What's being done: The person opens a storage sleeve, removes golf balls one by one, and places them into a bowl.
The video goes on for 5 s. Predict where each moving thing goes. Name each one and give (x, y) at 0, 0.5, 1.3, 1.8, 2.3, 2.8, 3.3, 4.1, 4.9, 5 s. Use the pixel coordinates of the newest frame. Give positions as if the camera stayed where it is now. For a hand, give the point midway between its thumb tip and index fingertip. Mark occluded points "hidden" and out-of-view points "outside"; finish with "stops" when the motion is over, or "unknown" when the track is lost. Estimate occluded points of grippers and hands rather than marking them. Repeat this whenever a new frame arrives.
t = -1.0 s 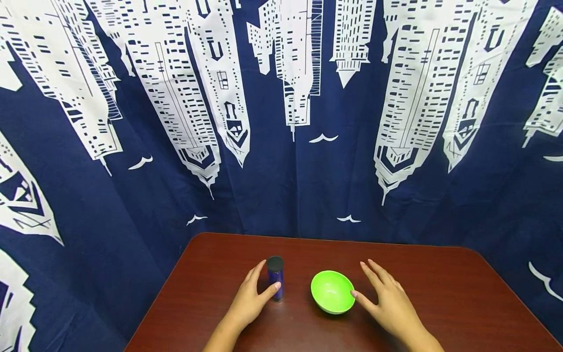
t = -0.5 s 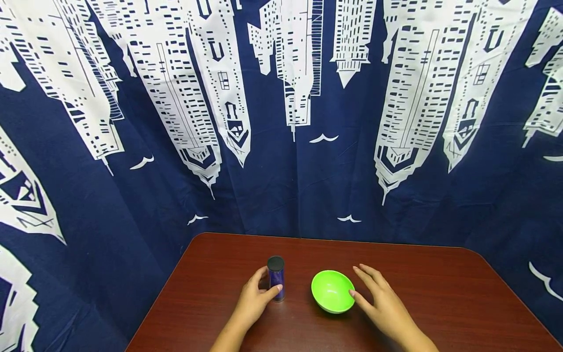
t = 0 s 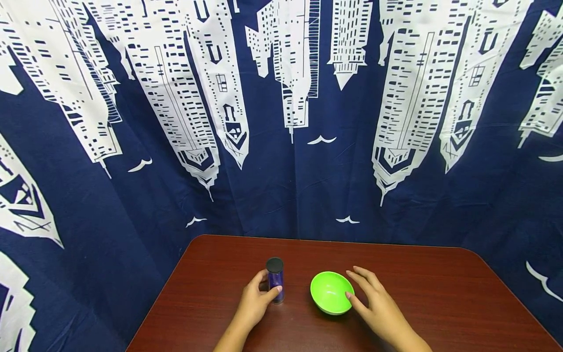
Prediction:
clear plastic storage tube: (275, 282) (280, 285) (293, 285) (297, 290) (301, 294) (301, 298) (303, 299) (301, 295) stops
black round cap: (274, 265) (280, 268) (302, 275) (311, 283) (317, 292) (318, 298) (319, 299) (317, 296) (325, 289) (326, 288)
blue golf ball: (275, 276) (280, 278) (298, 281) (304, 287) (307, 292) (307, 297) (309, 298) (307, 294) stops
blue golf ball: (275, 284) (280, 287) (291, 288) (294, 291) (295, 294) (295, 298) (296, 300) (295, 296) stops
blue golf ball: (277, 296) (281, 299) (284, 294) (284, 296) (287, 298) (287, 301) (288, 302) (286, 299) stops
left hand: (283, 278) (288, 281) (302, 284) (306, 291) (309, 293) (309, 297) (311, 299) (309, 295) stops
right hand: (352, 283) (343, 286) (326, 281) (318, 285) (319, 292) (318, 300) (320, 299) (319, 296) (328, 290) (328, 290)

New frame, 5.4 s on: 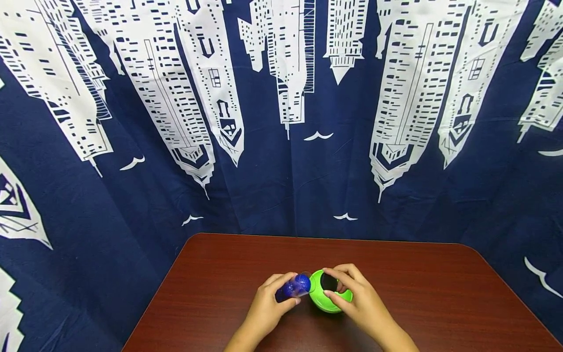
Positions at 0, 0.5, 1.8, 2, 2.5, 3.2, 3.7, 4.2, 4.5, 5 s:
black round cap: (329, 283) (342, 277) (364, 285) (366, 288) (365, 295) stops
blue golf ball: (302, 284) (298, 280) (293, 274) (293, 275) (294, 276) (294, 275) (294, 275) (297, 275) (299, 275) (303, 279)
left hand: (305, 287) (302, 282) (296, 278) (296, 278) (297, 278) (297, 279) (297, 278) (299, 278) (300, 278) (303, 280)
right hand: (331, 282) (342, 276) (368, 282) (368, 287) (369, 294) (367, 289) (365, 275) (356, 269) (347, 273) (335, 278)

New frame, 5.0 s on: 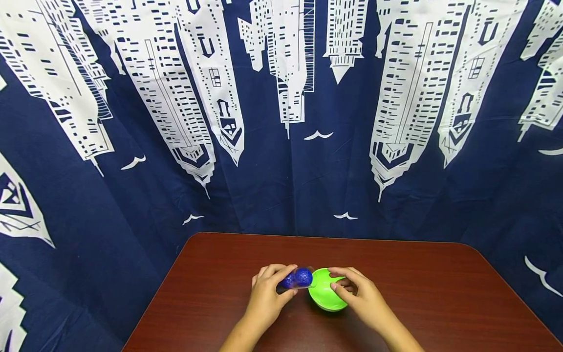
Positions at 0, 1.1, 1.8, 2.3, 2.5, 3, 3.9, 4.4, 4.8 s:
clear plastic storage tube: (296, 279) (299, 281) (299, 282) (298, 282) (297, 282) (296, 282) (291, 273) stops
blue golf ball: (304, 278) (307, 283) (316, 285) (316, 286) (316, 285) (319, 282) (325, 281) (323, 286) (322, 289)
left hand: (303, 279) (306, 280) (303, 279) (304, 279) (304, 280) (306, 281) (296, 273) stops
right hand: (335, 277) (323, 283) (322, 285) (322, 285) (322, 285) (325, 283) (329, 282) (327, 287) (327, 291)

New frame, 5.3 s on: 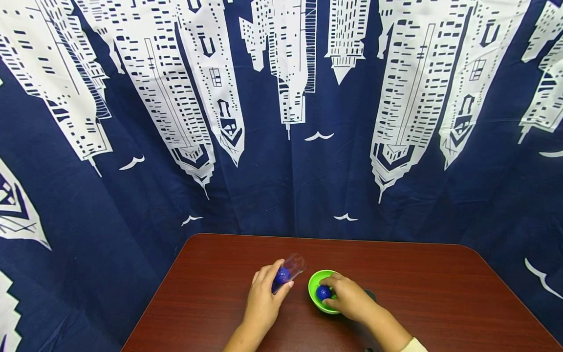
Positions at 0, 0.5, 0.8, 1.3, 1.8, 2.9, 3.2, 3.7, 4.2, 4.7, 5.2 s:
clear plastic storage tube: (289, 272) (290, 273) (289, 272) (290, 272) (293, 276) (296, 282) stops
blue golf ball: (282, 276) (284, 277) (284, 277) (284, 277) (286, 278) (290, 280) (291, 281) (302, 286) (317, 291) stops
blue golf ball: (275, 285) (277, 285) (277, 286) (277, 285) (278, 283) (280, 276) (281, 277) (285, 278) (300, 286) stops
left hand: (295, 271) (296, 271) (295, 271) (295, 273) (299, 275) (301, 280) (301, 281) (301, 282) (301, 282) stops
right hand: (329, 294) (329, 293) (329, 289) (329, 278) (328, 277) (324, 288) stops

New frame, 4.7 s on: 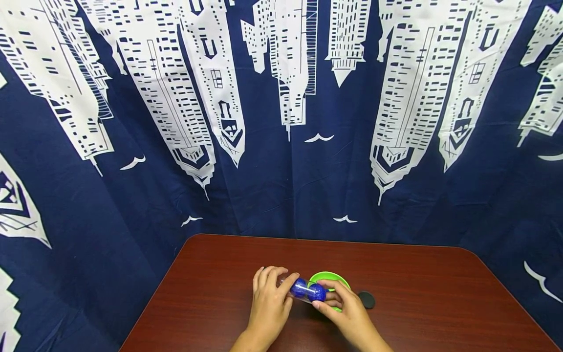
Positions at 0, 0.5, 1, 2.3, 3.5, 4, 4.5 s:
clear plastic storage tube: (296, 288) (295, 287) (291, 281) (290, 276) stops
blue golf ball: (317, 292) (317, 293) (326, 286) (336, 291) (336, 297) stops
blue golf ball: (299, 287) (297, 288) (275, 279) stops
left hand: (300, 285) (303, 287) (301, 282) (297, 274) stops
right hand: (322, 292) (323, 292) (330, 286) (340, 291) (339, 301) (339, 301) (330, 277)

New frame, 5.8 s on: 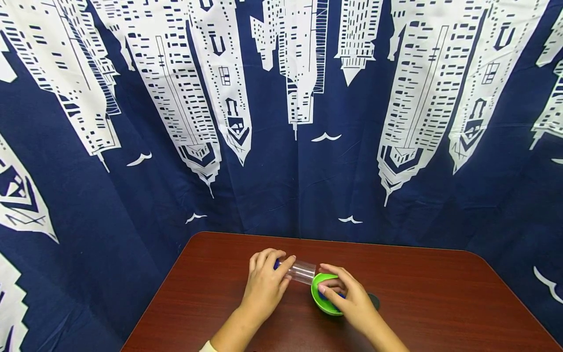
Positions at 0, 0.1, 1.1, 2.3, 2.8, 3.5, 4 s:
clear plastic storage tube: (296, 271) (296, 271) (301, 274) (299, 274) (295, 270) (287, 273) (284, 277)
blue golf ball: (278, 265) (280, 265) (314, 279) (321, 278) (326, 283) (325, 291) (325, 296)
right hand: (325, 276) (324, 277) (324, 279) (328, 277) (331, 282) (329, 292) (330, 296)

